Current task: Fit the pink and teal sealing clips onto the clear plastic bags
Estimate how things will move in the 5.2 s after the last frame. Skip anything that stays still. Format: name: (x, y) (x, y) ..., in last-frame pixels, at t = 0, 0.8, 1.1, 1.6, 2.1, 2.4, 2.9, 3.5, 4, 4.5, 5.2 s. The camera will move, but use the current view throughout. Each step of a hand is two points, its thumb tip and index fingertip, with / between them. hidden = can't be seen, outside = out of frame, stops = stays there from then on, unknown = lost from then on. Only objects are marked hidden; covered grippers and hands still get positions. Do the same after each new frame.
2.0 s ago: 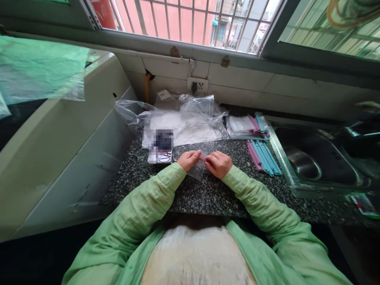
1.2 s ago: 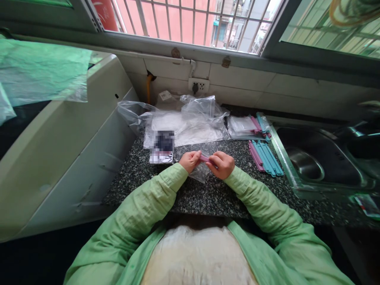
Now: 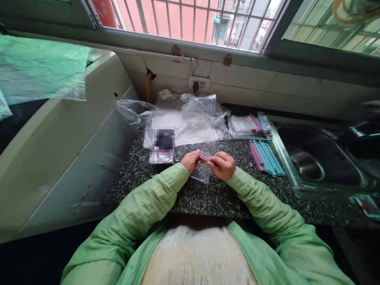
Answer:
pink sealing clip: (204, 158) (204, 154) (204, 155) (204, 154) (205, 153) (207, 152) (212, 152) (217, 150) (219, 150) (222, 149) (223, 147)
small clear plastic bag: (201, 171) (202, 166) (201, 166) (201, 165) (201, 164) (200, 163) (200, 162) (200, 161) stops
left hand: (202, 147)/(204, 160) (201, 144)/(201, 157) (201, 143)/(201, 157) (200, 143)/(200, 156) (198, 143)/(200, 155) (196, 143)/(199, 154) (195, 141)/(196, 152) (194, 140)/(195, 150) (193, 139)/(194, 150) stops
right hand: (209, 162)/(209, 162) (211, 159)/(211, 156) (211, 159)/(210, 158) (213, 158)/(211, 155) (215, 157)/(212, 153) (218, 156)/(216, 152) (223, 153)/(222, 151) (227, 152)/(227, 150) (229, 151)/(229, 148) (232, 149)/(231, 147) (233, 148)/(232, 146)

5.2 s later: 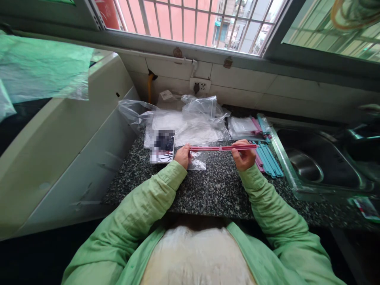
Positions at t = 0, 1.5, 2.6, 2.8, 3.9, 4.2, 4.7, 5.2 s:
pink sealing clip: (223, 148) (223, 148) (221, 152) (222, 151) (218, 154) stops
left hand: (191, 140)/(193, 150) (190, 140)/(192, 150) (191, 140)/(194, 149) (199, 147)/(197, 150) (205, 152)/(201, 156) (205, 150)/(201, 156) (203, 149)/(201, 155) (203, 151)/(198, 155)
right hand: (233, 149)/(232, 146) (231, 149)/(229, 147) (220, 154)/(220, 153) (222, 152)/(222, 151) (218, 155)/(218, 154) (218, 157)/(217, 154) stops

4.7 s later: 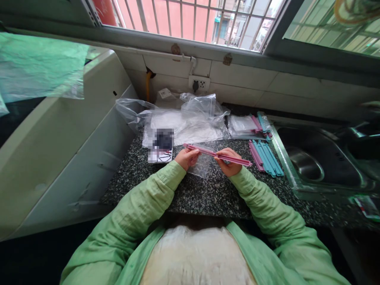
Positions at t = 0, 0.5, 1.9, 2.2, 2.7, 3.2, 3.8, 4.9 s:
pink sealing clip: (216, 155) (216, 155) (207, 153) (204, 152) (203, 152) stops

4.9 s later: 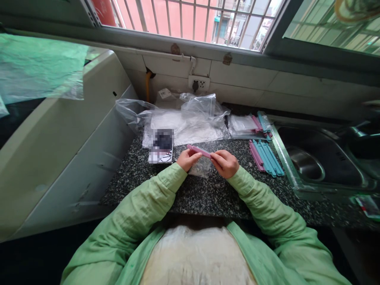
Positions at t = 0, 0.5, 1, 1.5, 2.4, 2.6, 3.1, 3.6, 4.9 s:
right hand: (213, 160)/(208, 155) (211, 161)/(211, 153) (207, 166)/(208, 164) (207, 164)/(207, 163) (207, 164)/(207, 164) (207, 164)/(207, 164) (207, 164)/(208, 164) (208, 164)/(209, 164) (211, 159)/(211, 159)

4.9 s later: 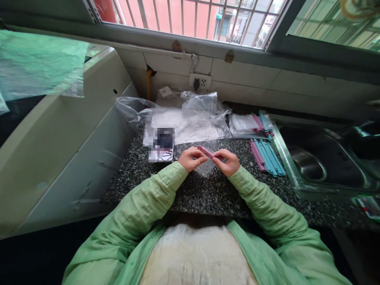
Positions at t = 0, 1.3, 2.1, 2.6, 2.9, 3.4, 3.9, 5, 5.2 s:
pink sealing clip: (206, 152) (211, 147) (213, 145) (208, 154) (208, 158) (213, 155) (213, 155) (206, 148) (205, 147)
small clear plastic bag: (204, 165) (208, 161) (210, 159) (207, 166) (209, 168) (210, 163) (210, 164) (207, 157) (206, 157)
left hand: (209, 158)/(205, 160) (208, 158)/(201, 165) (209, 159)/(199, 166) (209, 157)/(201, 158) (210, 161)/(202, 160) (209, 157)/(200, 159) (208, 157)/(199, 160) (204, 151)/(196, 156) (203, 150)/(195, 155)
right hand: (212, 158)/(212, 158) (216, 154)/(216, 154) (218, 151)/(219, 152) (214, 158)/(214, 158) (212, 161)/(213, 161) (214, 157)/(217, 158) (213, 158)/(215, 160) (215, 154)/(216, 157) (215, 154)/(216, 157)

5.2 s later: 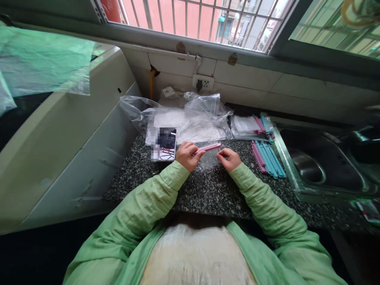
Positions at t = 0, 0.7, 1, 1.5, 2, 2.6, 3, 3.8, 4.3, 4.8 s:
pink sealing clip: (207, 147) (205, 145) (206, 145) (207, 146) (210, 151) (209, 154) (212, 155) (255, 124) (262, 119) (258, 122)
small clear plastic bag: (208, 158) (207, 155) (207, 155) (208, 156) (210, 161) (209, 164) (214, 165) (243, 127) (252, 123) (244, 124)
left hand: (205, 151)/(197, 155) (202, 147)/(194, 154) (202, 149)/(195, 154) (204, 150)/(197, 154) (206, 153)/(200, 155) (208, 155)/(200, 157) (216, 158)/(207, 158) (244, 131)/(242, 136) (248, 124)/(246, 127) (236, 123)/(234, 126)
right hand: (217, 155)/(217, 158) (216, 156)/(216, 159) (216, 156)/(217, 159) (216, 155)/(217, 156) (218, 154)/(218, 147) (216, 156)/(216, 151) (218, 156)/(216, 151) (257, 130)/(258, 129) (262, 121)/(264, 121) (258, 119)/(262, 120)

